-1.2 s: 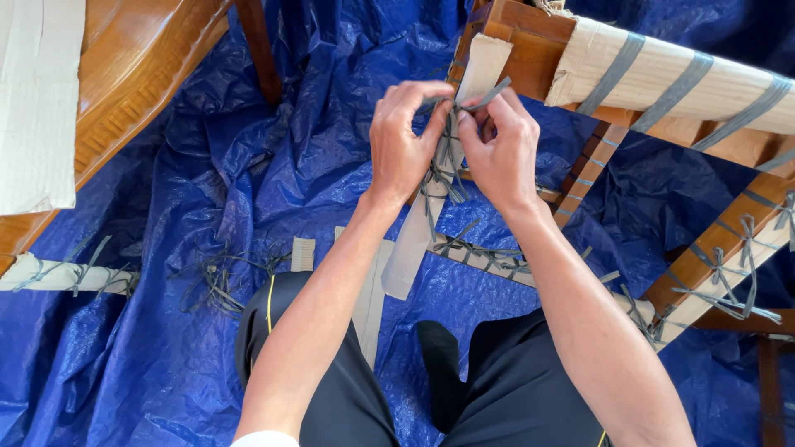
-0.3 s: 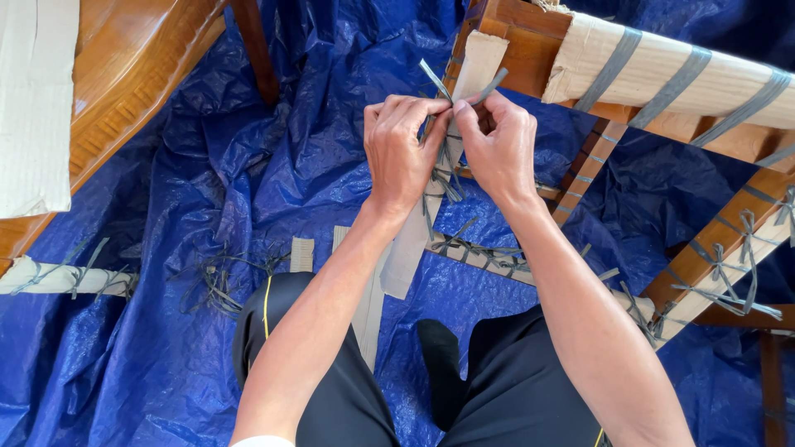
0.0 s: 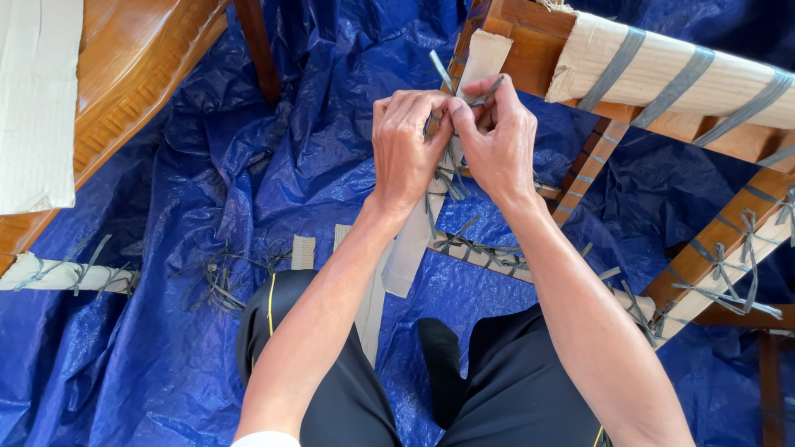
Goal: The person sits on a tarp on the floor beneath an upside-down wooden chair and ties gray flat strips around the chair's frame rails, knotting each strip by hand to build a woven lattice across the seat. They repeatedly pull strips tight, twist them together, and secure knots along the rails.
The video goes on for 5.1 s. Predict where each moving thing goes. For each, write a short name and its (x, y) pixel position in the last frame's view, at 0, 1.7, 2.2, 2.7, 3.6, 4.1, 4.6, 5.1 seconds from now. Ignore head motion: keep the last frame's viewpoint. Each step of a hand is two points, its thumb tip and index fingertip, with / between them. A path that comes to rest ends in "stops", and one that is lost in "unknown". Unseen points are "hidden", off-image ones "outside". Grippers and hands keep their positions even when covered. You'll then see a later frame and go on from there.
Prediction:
gray flat tying strip: hidden hidden (606, 368) (674, 421) (518, 193) (468, 185) (472, 196) (461, 203)
right hand: (456, 98)/(465, 98) (602, 387)/(601, 386) (599, 366)/(600, 365) (699, 413)/(696, 416) (531, 175)/(529, 180) (494, 203)/(505, 204) (495, 247)/(490, 239) (466, 216)/(478, 210)

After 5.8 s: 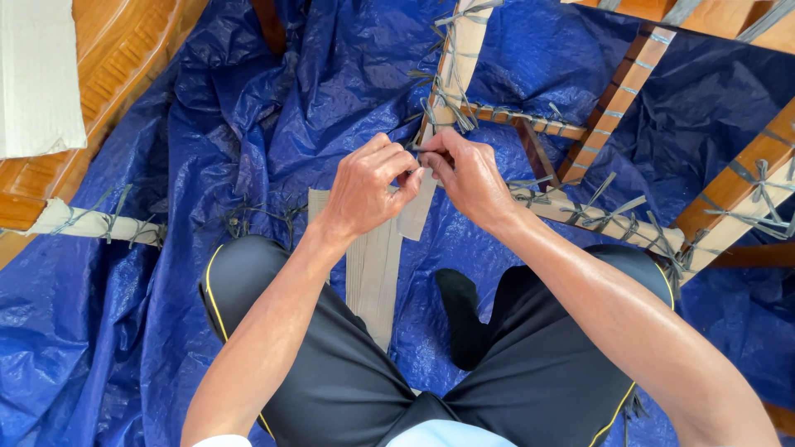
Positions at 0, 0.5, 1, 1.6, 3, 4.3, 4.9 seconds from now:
left hand: (418, 173)/(407, 176) (398, 134)/(410, 135) (416, 137)/(407, 159) (408, 127)/(417, 135) (414, 150)/(413, 133) (414, 154)/(414, 143) (410, 134)/(411, 128)
right hand: (427, 156)/(430, 151) (418, 165)/(421, 165) (432, 170)/(430, 161) (441, 172)/(446, 163) (431, 148)/(430, 145) (427, 153)/(424, 148) (426, 142)/(434, 140)

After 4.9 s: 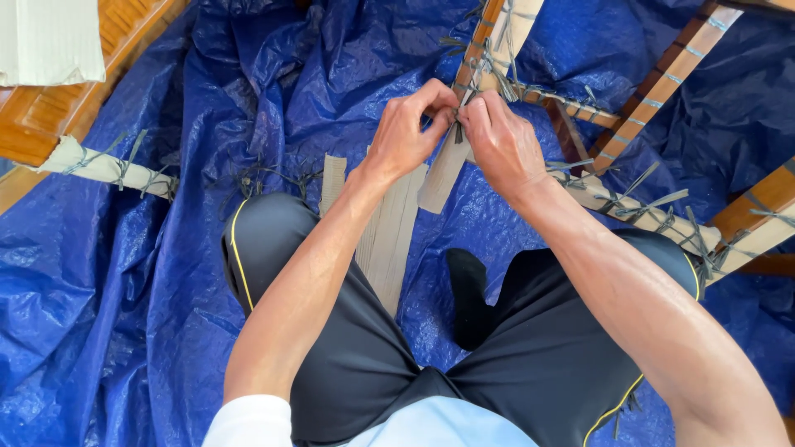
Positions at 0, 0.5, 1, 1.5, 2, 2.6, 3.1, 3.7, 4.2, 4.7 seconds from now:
gray flat tying strip: (460, 117) (456, 112) (467, 123) (458, 141) stops
gray flat tying strip: hidden hidden hidden hidden hidden (613, 275) (686, 302) (642, 91) outside outside
left hand: (449, 108)/(451, 102) (454, 112)/(457, 103) (455, 112)/(453, 105) (438, 117)/(448, 87) (394, 162)/(392, 135) (403, 172)/(405, 142) (409, 157)/(409, 128) outside outside outside
right hand: (464, 119)/(474, 117) (463, 119)/(475, 114) (479, 145)/(485, 139) (713, 341)/(709, 340) (638, 313)/(638, 312) (610, 272)/(611, 274) (687, 310)/(679, 305) (657, 79)/(658, 86) (549, 2)/outside (568, 32)/(549, 36)

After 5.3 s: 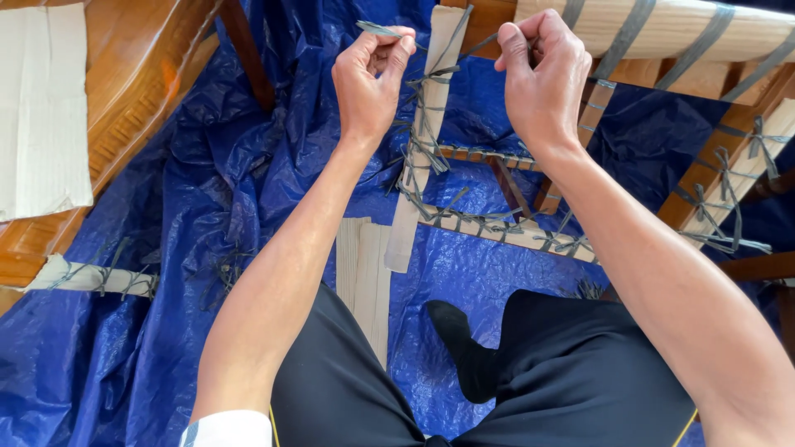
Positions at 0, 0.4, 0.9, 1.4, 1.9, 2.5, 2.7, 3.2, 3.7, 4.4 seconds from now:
gray flat tying strip: (445, 51) (439, 35) (431, 25) (460, 50) (448, 31) (436, 30) (441, 27) (447, 56) (450, 55) (431, 16)
left hand: (408, 38)/(411, 32) (448, 52)/(441, 45) (432, 29)/(429, 22) (452, 59)/(443, 61) (442, 38)/(438, 32) (440, 5)/(439, 0) (416, 39)/(433, 27) (437, 30)/(437, 69) (400, 41)/(406, 47) (421, 17)/(416, 8)
right hand: (506, 23)/(510, 44) (440, 23)/(439, 26) (450, 38)/(453, 32) outside/(495, 2) (452, 4)/(451, 13) (437, 36)/(437, 41) (434, 42)/(440, 42) (452, 55)/(457, 52) (469, 54)/(481, 53) (430, 45)/(430, 42)

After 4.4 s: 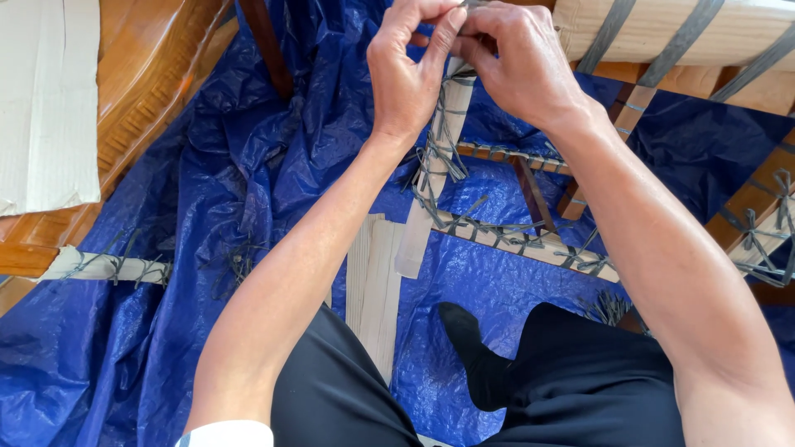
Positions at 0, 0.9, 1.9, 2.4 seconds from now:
gray flat tying strip: (467, 12) (462, 40) (459, 43) (464, 49)
left hand: (456, 14)/(451, 4) (459, 41)/(457, 36) (462, 51)/(452, 44) (459, 59)/(454, 53)
right hand: (463, 44)/(463, 40) (478, 31)/(482, 29) (473, 43)/(472, 42) (465, 32)/(479, 34)

